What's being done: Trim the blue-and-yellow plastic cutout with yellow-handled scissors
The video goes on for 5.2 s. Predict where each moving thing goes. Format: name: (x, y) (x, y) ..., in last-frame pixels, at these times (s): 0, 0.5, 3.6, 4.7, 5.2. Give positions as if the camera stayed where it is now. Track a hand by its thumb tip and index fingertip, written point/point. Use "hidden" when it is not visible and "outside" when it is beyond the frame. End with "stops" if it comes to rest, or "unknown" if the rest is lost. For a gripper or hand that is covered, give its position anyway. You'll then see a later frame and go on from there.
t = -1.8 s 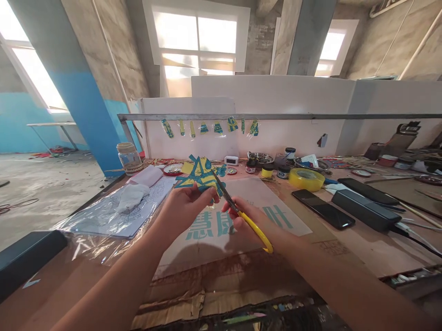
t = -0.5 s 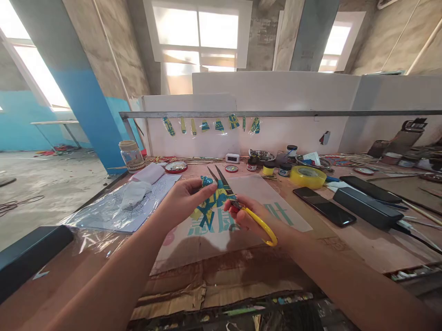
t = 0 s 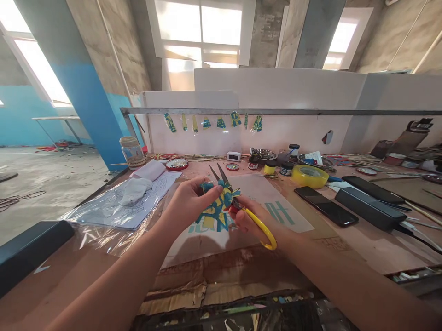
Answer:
yellow-handled scissors: (241, 206) (240, 206) (244, 198) (247, 194) (247, 192)
blue-and-yellow plastic cutout: (218, 204) (221, 206) (212, 186) (209, 184) (214, 191)
left hand: (225, 188)/(213, 198) (227, 189)/(216, 199) (219, 182)/(213, 183) (214, 183)/(206, 182) (220, 190)/(215, 190)
right hand: (239, 212)/(227, 212) (234, 212)/(226, 211) (249, 200)/(231, 204) unknown

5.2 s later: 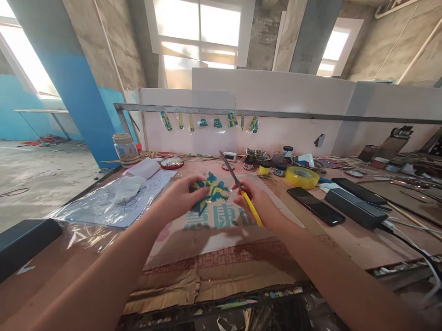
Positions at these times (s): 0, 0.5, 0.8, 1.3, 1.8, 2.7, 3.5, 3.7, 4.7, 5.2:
yellow-handled scissors: (242, 191) (237, 191) (236, 195) (234, 201) (241, 186) (257, 176) (258, 178) (258, 179) (253, 181) (257, 185)
blue-and-yellow plastic cutout: (210, 190) hidden hidden hidden (236, 191) (233, 182) (234, 181) (233, 183) (230, 188) (231, 187)
left hand: (215, 189)/(210, 189) (212, 180)/(207, 163) (214, 191)/(215, 182) (216, 196)/(215, 195) (199, 178)/(197, 179) (206, 201)/(208, 198) (210, 189)/(206, 185) (213, 194)/(207, 193) (206, 199)/(205, 199) (227, 190)/(222, 194)
right hand: (228, 198)/(233, 192) (246, 196)/(234, 186) (243, 199)/(230, 191) (241, 203)/(228, 197) (246, 194)/(237, 182) (240, 184)/(244, 173) (241, 183)/(247, 174) (241, 183)/(246, 174) (239, 187)/(242, 177) (238, 187)/(244, 179)

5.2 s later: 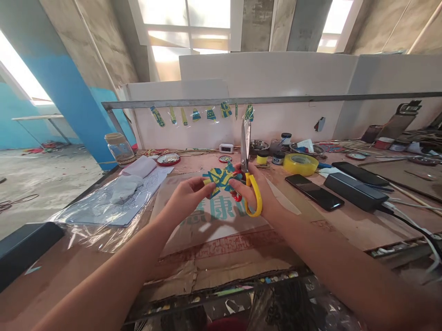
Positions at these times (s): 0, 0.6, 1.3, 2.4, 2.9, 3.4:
yellow-handled scissors: (248, 176) (245, 176) (239, 180) (225, 199) stops
blue-and-yellow plastic cutout: (222, 180) (218, 196) (210, 192) (205, 189) (211, 193) (214, 192)
left hand: (218, 184)/(215, 188) (216, 189)/(215, 181) (208, 180)/(208, 173) (200, 173)/(197, 182) (206, 176)/(203, 186) (209, 177)/(205, 190)
right hand: (227, 179)/(236, 171) (226, 185)/(231, 174) (224, 186)/(227, 180) (222, 207)/(212, 200) (216, 209)/(217, 204) (214, 207)/(216, 204)

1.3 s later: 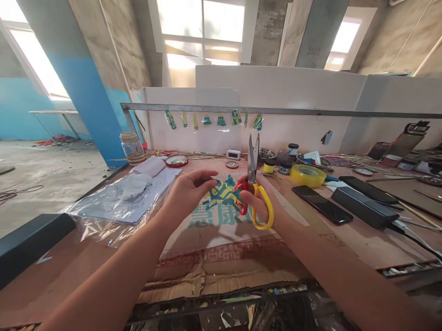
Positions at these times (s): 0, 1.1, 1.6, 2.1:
yellow-handled scissors: (253, 186) (238, 203) stops
left hand: (222, 183)/(221, 177) (216, 175)/(211, 184) (221, 179)/(217, 189) (224, 181)/(219, 193)
right hand: (240, 190)/(240, 184) (237, 210)/(223, 203) (232, 212)/(228, 207) (229, 210)/(228, 208)

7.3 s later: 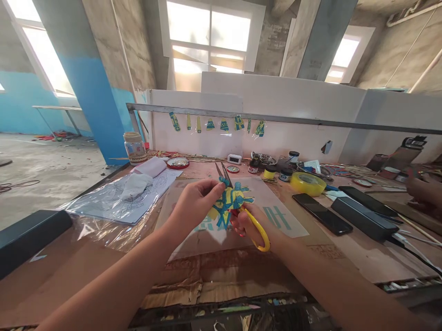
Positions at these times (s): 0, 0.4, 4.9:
blue-and-yellow plastic cutout: (229, 202) (228, 202) (216, 208)

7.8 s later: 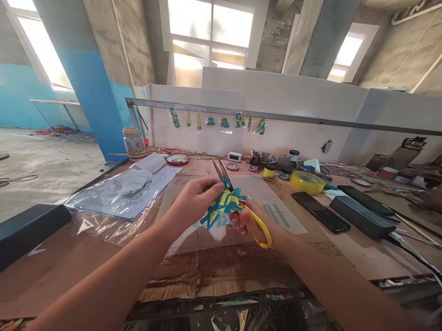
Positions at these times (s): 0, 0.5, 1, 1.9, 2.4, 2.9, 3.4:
blue-and-yellow plastic cutout: (224, 204) (217, 204) (213, 206) (218, 207) (214, 208) (207, 212) (206, 212)
left hand: (229, 185)/(225, 197) (221, 183)/(220, 192) (219, 188)/(217, 198) (229, 188)/(227, 197) (220, 191)/(219, 201) (216, 193)/(219, 201) (217, 194)/(217, 203)

